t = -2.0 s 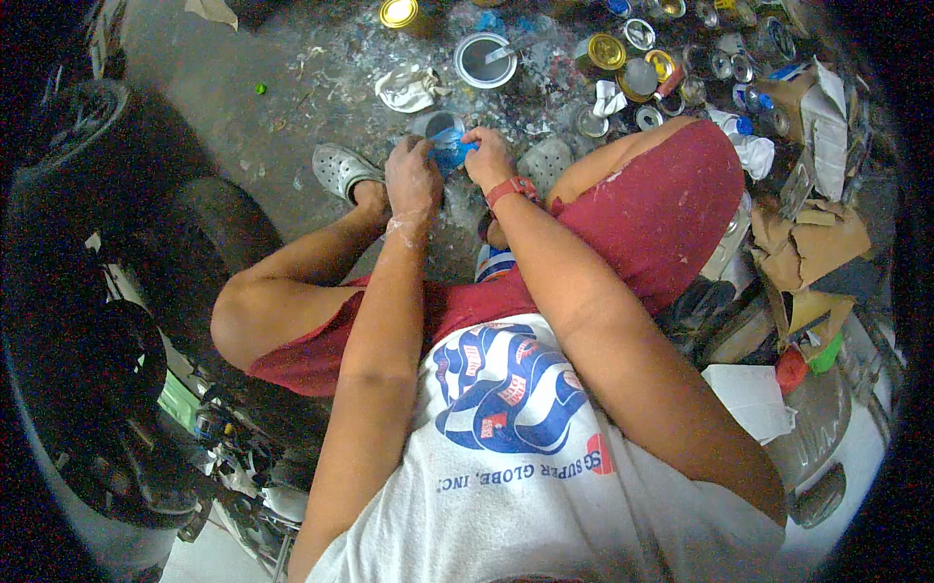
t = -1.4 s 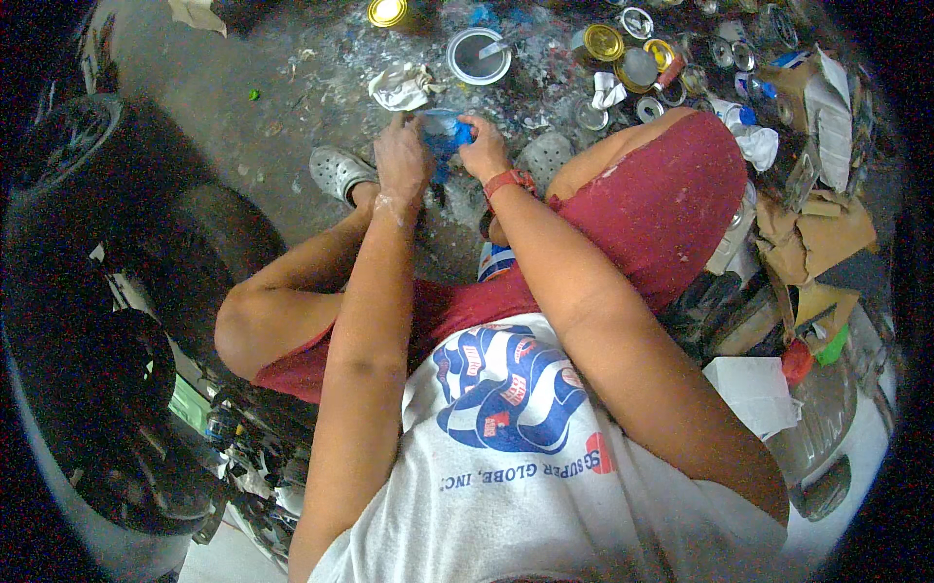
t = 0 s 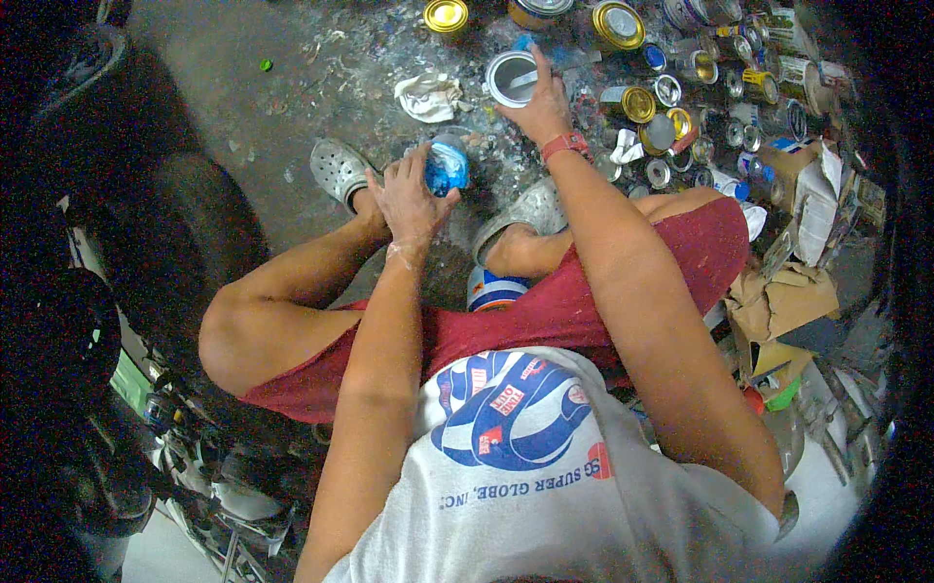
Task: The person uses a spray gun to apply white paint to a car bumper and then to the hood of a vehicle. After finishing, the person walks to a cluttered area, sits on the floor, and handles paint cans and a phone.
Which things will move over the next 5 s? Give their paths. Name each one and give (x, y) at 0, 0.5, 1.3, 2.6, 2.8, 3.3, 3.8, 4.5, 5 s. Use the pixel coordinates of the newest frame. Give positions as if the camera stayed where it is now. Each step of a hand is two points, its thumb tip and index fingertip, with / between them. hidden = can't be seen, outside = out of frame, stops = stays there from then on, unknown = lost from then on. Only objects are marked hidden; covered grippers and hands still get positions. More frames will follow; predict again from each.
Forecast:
clear cup with blue straining cloth: (445, 166) (449, 166) (430, 156) (404, 154) (407, 154) (419, 161) (423, 162) (411, 153) (415, 154)
open gray paint can with stirrer: (514, 80) (544, 84) (556, 82) stops
rectangular GOLD thinner tin: hidden hidden (687, 269) (694, 222) (667, 198) (652, 181) (646, 181) (661, 195) (745, 272)
left hand: (455, 195)/(427, 144) (456, 191)/(429, 142) (438, 178)/(415, 131) (420, 169)/(398, 139) (418, 174)/(398, 144) (431, 177)/(407, 142) (437, 177)/(409, 140) (424, 177)/(402, 145) (428, 172)/(408, 140)
right hand: (494, 110)/(533, 49) (532, 115)/(565, 53) (665, 275)/(693, 307) (684, 280)/(747, 234) (667, 254)/(724, 200) (659, 236)/(703, 174) (654, 237)/(697, 174) (662, 257)/(720, 196) (731, 321)/(770, 324)

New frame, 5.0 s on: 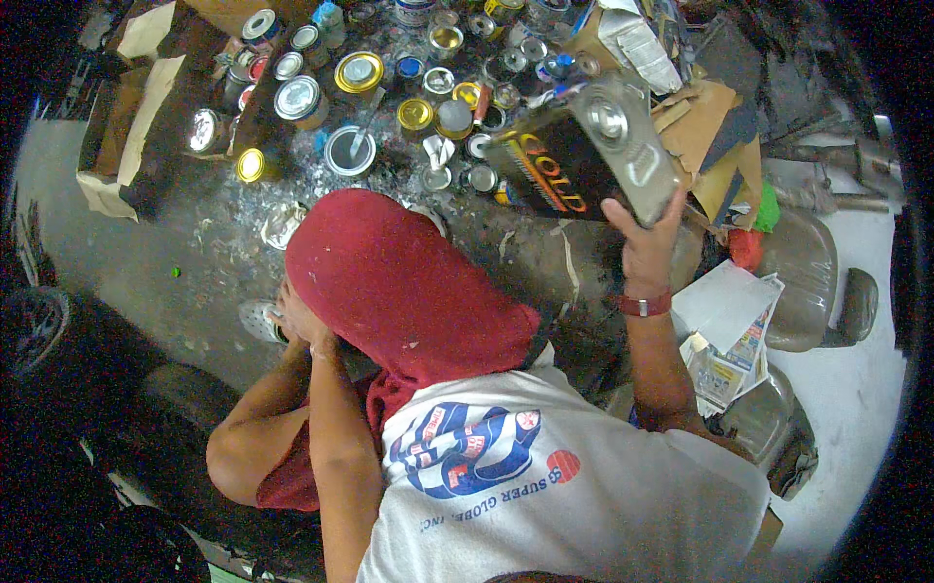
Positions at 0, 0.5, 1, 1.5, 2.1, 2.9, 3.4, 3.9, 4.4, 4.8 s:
clear cup with blue straining cloth: (305, 273) (307, 274) (310, 274) (310, 274) (294, 262) (295, 261) (302, 250) (313, 236) (314, 245) (312, 244)
open gray paint can with stirrer: (350, 150) (350, 150) (350, 150) (350, 150) (356, 151) (330, 171) (335, 180) (333, 188) stops
rectangular GOLD thinner tin: (587, 153) (601, 192) (583, 193) (591, 197) hidden hidden hidden hidden hidden hidden
left hand: (321, 280)/(293, 266) (315, 281)/(286, 268) (327, 285)/(285, 269) (334, 281)/(290, 269) (320, 272)/(277, 262) (322, 271)/(279, 260) (328, 258)/(284, 247) (341, 242)/(293, 233) (307, 246)/(293, 242) (304, 246)/(289, 248)
right hand: (603, 202)/(657, 169) (605, 208)/(650, 207) (572, 207)/(614, 211) (596, 197)/(650, 200) (358, 189)/(367, 115) (342, 203)/(320, 145) (343, 204)/(319, 152) (329, 213)/(333, 153) (363, 85)/(368, 56) (356, 83)/(355, 54)

